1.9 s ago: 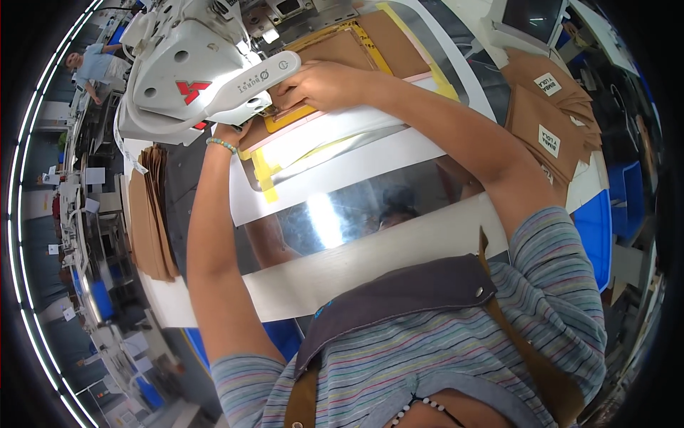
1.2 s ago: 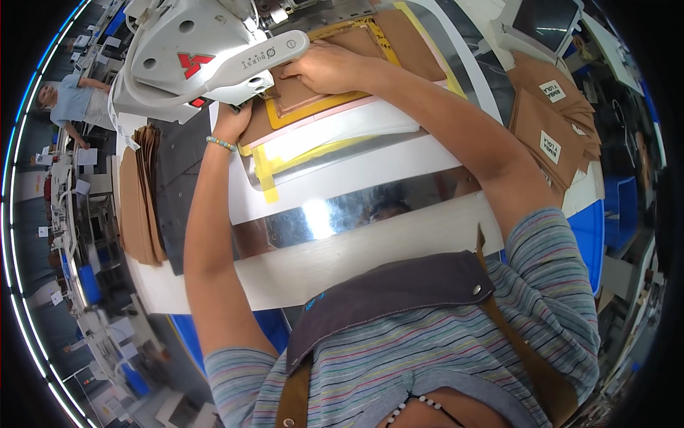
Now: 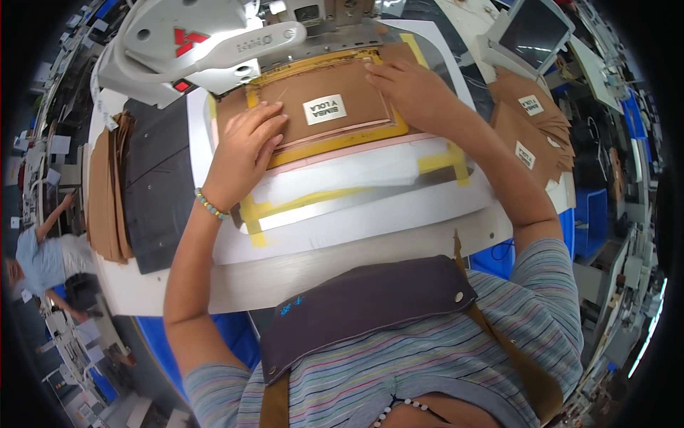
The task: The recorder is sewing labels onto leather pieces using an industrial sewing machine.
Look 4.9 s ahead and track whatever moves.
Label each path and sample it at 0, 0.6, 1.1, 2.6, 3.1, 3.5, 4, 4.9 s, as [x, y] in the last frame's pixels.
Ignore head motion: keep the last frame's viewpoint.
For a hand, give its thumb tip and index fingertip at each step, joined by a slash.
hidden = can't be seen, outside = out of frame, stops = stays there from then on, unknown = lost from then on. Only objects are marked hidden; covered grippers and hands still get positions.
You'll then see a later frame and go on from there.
brown panel with labelled pocket: [322, 105] [321, 106] [330, 84] [238, 126] [229, 134] [229, 134] [227, 129] [226, 101]
left hand: [273, 139]/[282, 120] [288, 139]/[291, 108] [322, 118]/[308, 101] [279, 122]/[279, 101] [226, 145]/[224, 123] [265, 163]/[272, 136] [262, 165]/[274, 136] [257, 125]/[264, 100]
right hand: [388, 94]/[373, 81] [390, 96]/[370, 76] [391, 71]/[370, 61] [317, 104]/[301, 96] [322, 123]/[305, 113] [309, 151]/[279, 148] [310, 152]/[280, 146] [304, 123]/[276, 113]

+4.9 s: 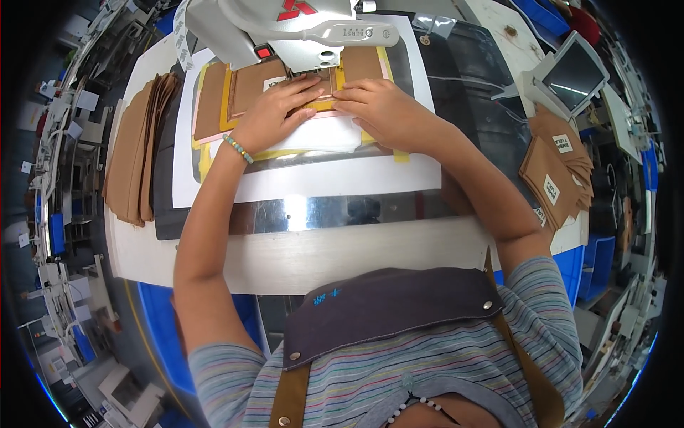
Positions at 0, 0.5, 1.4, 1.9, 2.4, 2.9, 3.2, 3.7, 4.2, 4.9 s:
brown panel with labelled pocket: [286, 83] [292, 79] [297, 77] [364, 63] [339, 74] [202, 177] [197, 181] [190, 325] [185, 301] [185, 301]
left hand: [311, 113]/[322, 91] [278, 96]/[287, 88] [220, 102]/[215, 86] [281, 92]/[267, 91] [260, 111]/[260, 118] [168, 235]/[163, 216] [164, 220]/[145, 206] [191, 365]/[183, 359] [136, 228]/[129, 218] [327, 133]/[317, 101]
right hand: [360, 121]/[335, 106] [375, 102]/[365, 86] [379, 88]/[378, 81] [474, 186]/[469, 181] [365, 128]/[368, 112] [378, 114]/[379, 107] [382, 107]/[385, 104] [420, 70]/[414, 65] [410, 58]/[413, 60] [358, 76]/[358, 77]

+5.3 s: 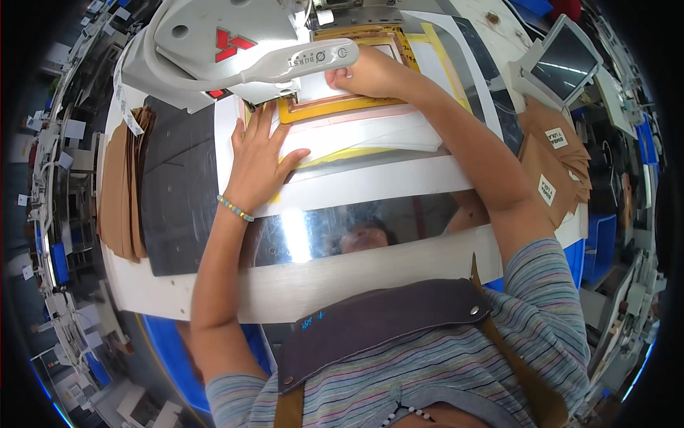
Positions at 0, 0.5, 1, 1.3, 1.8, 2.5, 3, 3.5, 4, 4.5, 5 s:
left hand: [306, 151]/[289, 113] [304, 149]/[286, 116] [308, 155]/[286, 115] [310, 155]/[285, 113] [304, 145]/[284, 107] [297, 141]/[286, 106] [301, 143]/[290, 103] [302, 140]/[291, 101] [301, 149]/[291, 109] [255, 154]/[242, 116] [141, 190]/[135, 186]
right hand: [337, 75]/[335, 76] [338, 88]/[340, 85] [396, 81]/[395, 82] [377, 81]/[374, 88] [374, 83]/[370, 87] [402, 77]/[399, 81] [403, 77]/[399, 78] [404, 80]/[402, 89] [305, 100]/[302, 100] [342, 91]/[334, 92] [385, 83]/[375, 82]

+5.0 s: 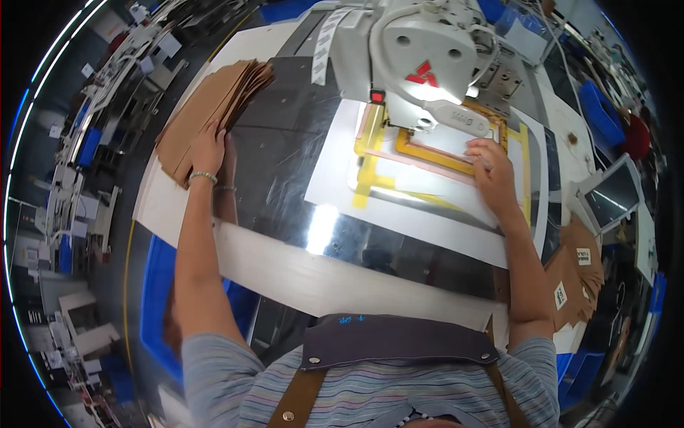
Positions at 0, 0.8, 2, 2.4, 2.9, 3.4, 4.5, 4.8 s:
plain brown panel: [201, 118] [213, 102] [534, 278] [534, 278] [209, 134] [258, 151] [287, 209] [328, 264]
left hand: [220, 132]/[215, 125] [220, 111]/[216, 113] [425, 385]/[584, 384] [336, 377]/outside [250, 142]/[239, 138] [307, 196]/[312, 185] [259, 222]/[261, 212] [227, 252]/[231, 245]

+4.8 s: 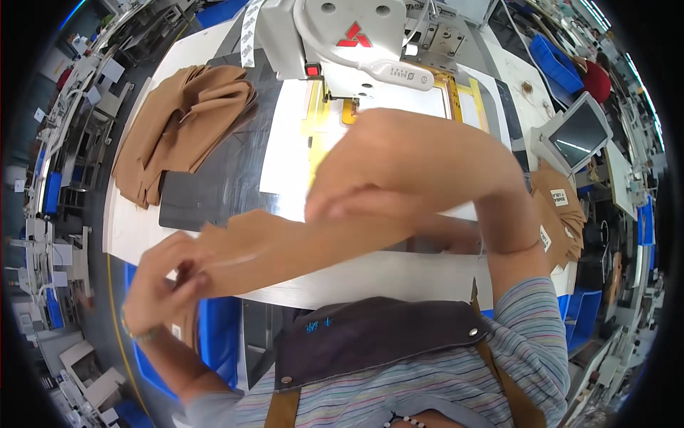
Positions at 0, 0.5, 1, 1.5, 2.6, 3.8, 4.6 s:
plain brown panel: [289, 248] [210, 110] [251, 124] [292, 121] [402, 105] [395, 106] [409, 105]
left hand: [192, 261]/[194, 252] [150, 177]/[153, 167] [196, 189]/[198, 183] [236, 178]/[246, 161] [308, 146]/[316, 123] [311, 152]/[310, 122] [299, 152]/[305, 119]
right hand: [331, 206]/[328, 206] [306, 131]/[312, 134] [339, 149]/[339, 148] [400, 157]/[399, 157] [458, 173]/[469, 145] [460, 178]/[464, 149] [451, 181]/[458, 153]

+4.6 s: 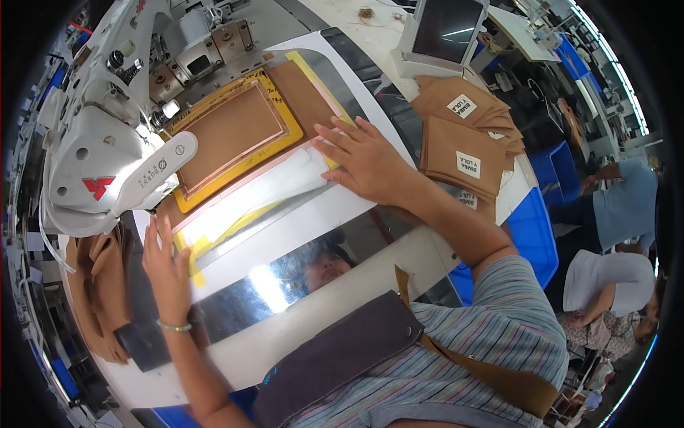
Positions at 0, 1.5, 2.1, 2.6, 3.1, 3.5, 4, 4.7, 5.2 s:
plain brown panel: [235, 137] [236, 137] [240, 131] [238, 130] [234, 130] [240, 122] [237, 120] [246, 165] [247, 184]
small brown pocket piece with white label: [465, 160] [224, 135] [231, 131] [232, 131] [232, 129] [231, 125] [229, 124] [237, 165] [245, 189]
left hand: [183, 249]/[166, 218] [172, 198]/[170, 186] [174, 183]/[174, 170] [166, 182]/[166, 164] [172, 179]/[171, 166] [174, 184]/[169, 167] [169, 182]/[168, 169] [161, 207]/[157, 195] [191, 228]/[192, 217]
right hand: [326, 176]/[316, 142] [230, 124]/[226, 125] [209, 185]/[194, 191] [210, 175]/[194, 186] [210, 178]/[197, 187] [213, 171]/[198, 178] [210, 172]/[199, 179] [212, 173]/[194, 172] [233, 188]/[216, 184]

